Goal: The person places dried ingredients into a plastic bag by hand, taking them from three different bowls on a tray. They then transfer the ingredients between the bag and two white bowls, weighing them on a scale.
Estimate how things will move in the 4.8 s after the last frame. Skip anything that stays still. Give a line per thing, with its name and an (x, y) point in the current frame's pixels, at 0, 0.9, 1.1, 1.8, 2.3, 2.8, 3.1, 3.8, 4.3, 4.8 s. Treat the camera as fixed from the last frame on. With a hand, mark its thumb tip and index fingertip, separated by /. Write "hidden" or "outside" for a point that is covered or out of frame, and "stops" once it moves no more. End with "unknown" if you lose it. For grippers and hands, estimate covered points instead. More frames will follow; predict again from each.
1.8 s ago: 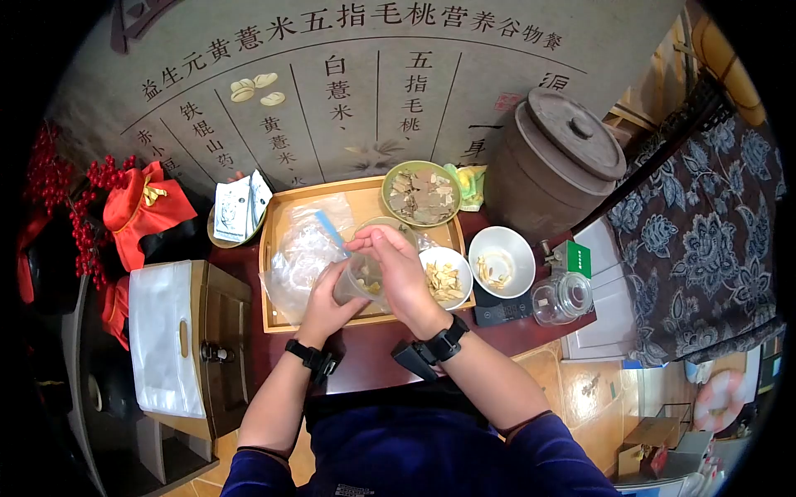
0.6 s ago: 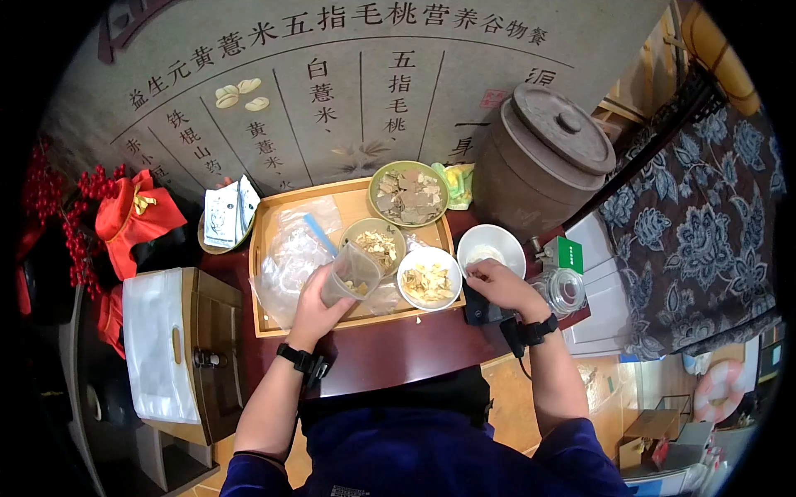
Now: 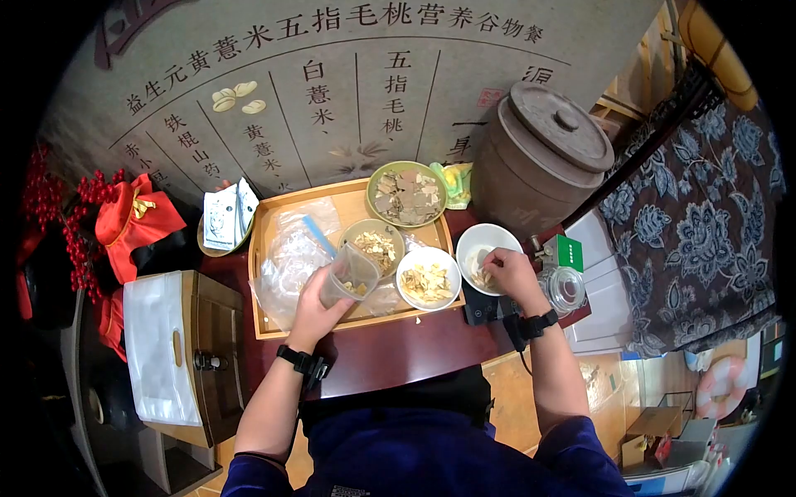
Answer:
right hand: (486, 263)/(487, 261) (435, 248)/(433, 243) (481, 259)/(484, 257) (477, 278)/(476, 274) (422, 255)/(423, 247) (445, 250)/(441, 240) (485, 270)/(484, 261) (384, 273)/(385, 266) (432, 268)/(431, 251) (429, 271)/(423, 264)

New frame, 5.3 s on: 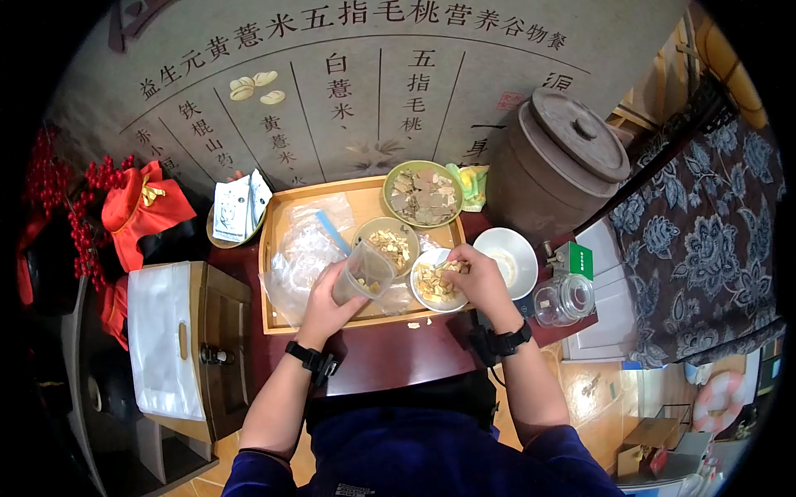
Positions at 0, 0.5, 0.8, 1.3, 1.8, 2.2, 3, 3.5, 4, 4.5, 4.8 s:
small bunch of dried root slices: (453, 270) (508, 256) (499, 266) (499, 266) (499, 266) (499, 266) (491, 266) (489, 269) (426, 249) hidden hidden
right hand: (444, 273)/(452, 260) (505, 257)/(511, 247) (510, 249)/(513, 244) (436, 321)/(434, 314) (424, 334)/(423, 330) (444, 320)/(449, 319) (491, 278)/(493, 248) (493, 267)/(488, 259) (419, 259)/(418, 244) (373, 267)/(368, 260) (423, 248)/(421, 239)

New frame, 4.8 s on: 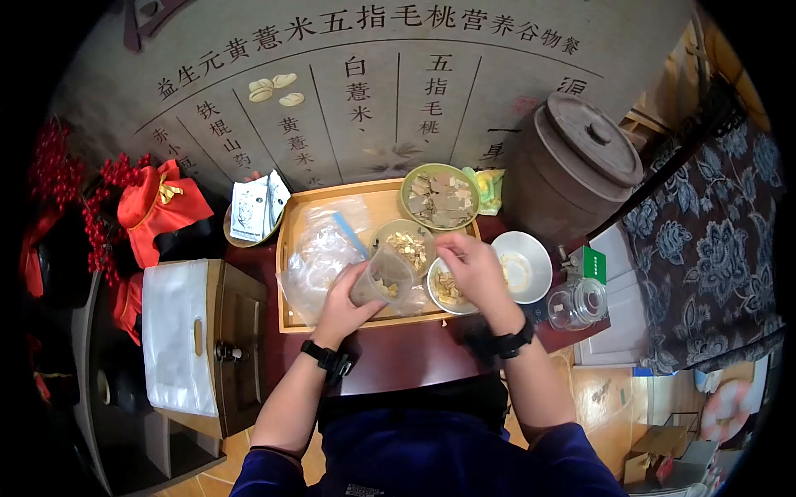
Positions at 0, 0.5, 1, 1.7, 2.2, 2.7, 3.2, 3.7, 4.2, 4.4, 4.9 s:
right hand: (441, 250)/(438, 241) (507, 273)/(503, 256) (506, 271)/(502, 266) (402, 276)/(399, 266) (513, 268)/(507, 255) (506, 271)/(507, 272) (464, 266)/(467, 260) (493, 265)/(494, 256) (505, 273)/(505, 274) (474, 264)/(474, 260) (457, 281)/(459, 263)

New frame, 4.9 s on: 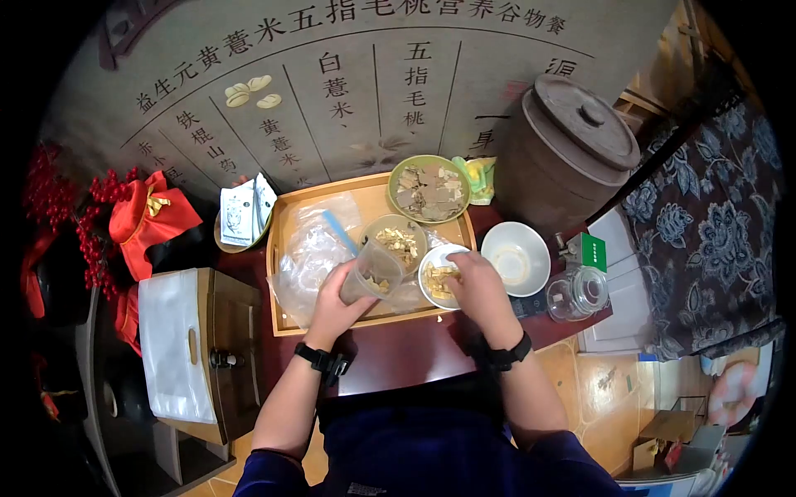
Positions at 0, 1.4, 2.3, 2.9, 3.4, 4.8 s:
right hand: (449, 276)/(451, 257) (454, 275)/(447, 267) (520, 255)/(522, 244) (493, 257)/(496, 250) (447, 281)/(446, 276) (533, 252)/(530, 245)

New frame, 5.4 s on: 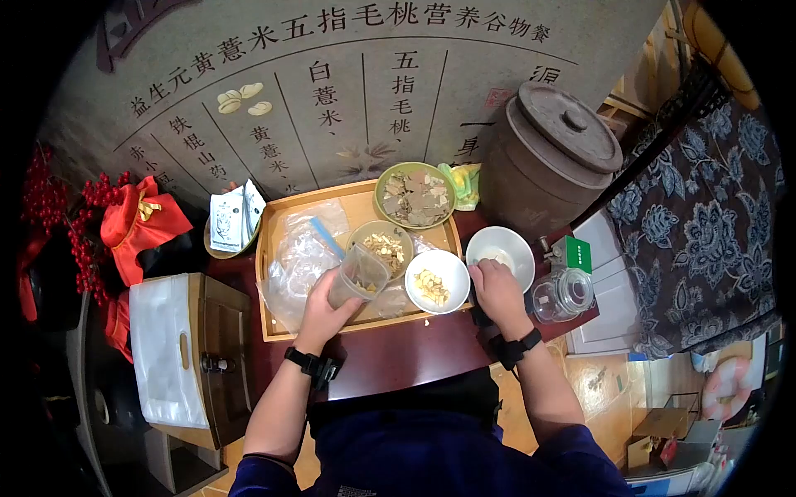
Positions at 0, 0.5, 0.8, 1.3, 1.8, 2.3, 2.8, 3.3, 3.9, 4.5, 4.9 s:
handful of dried root slices: (499, 261) (503, 256) (452, 255) (368, 256) (370, 284) stops
right hand: (472, 266)/(479, 271) (498, 223)/(496, 243) (465, 211)/(455, 227) (382, 213)/(370, 241) (387, 217)/(369, 230) (370, 231)/(364, 222) (495, 264)/(500, 257) (500, 272)/(497, 268) (473, 280)/(475, 272) (481, 250)/(483, 249) (372, 276)/(370, 268)

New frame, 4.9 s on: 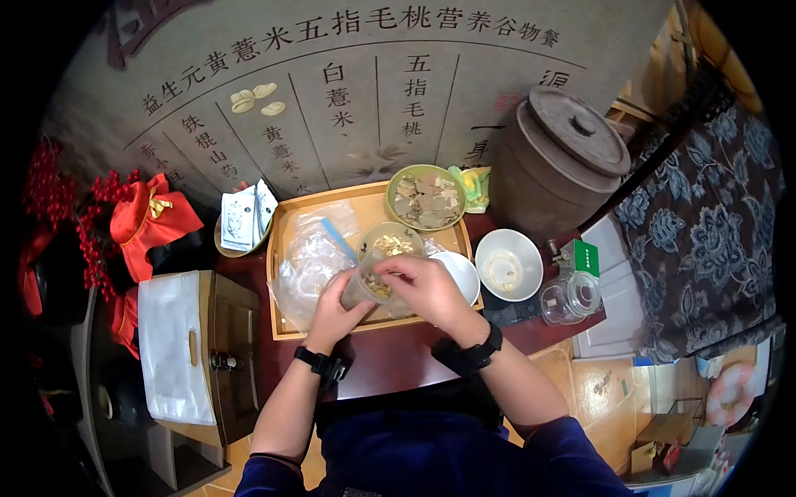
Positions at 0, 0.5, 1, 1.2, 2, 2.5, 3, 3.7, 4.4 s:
right hand: (384, 276)/(383, 268) (515, 271)/(511, 265) (497, 274)/(492, 270) (509, 268)/(506, 262) (489, 285)/(490, 281) (465, 257)/(468, 255) (418, 257)/(415, 249) (418, 307)/(435, 296) (436, 251)/(440, 267)

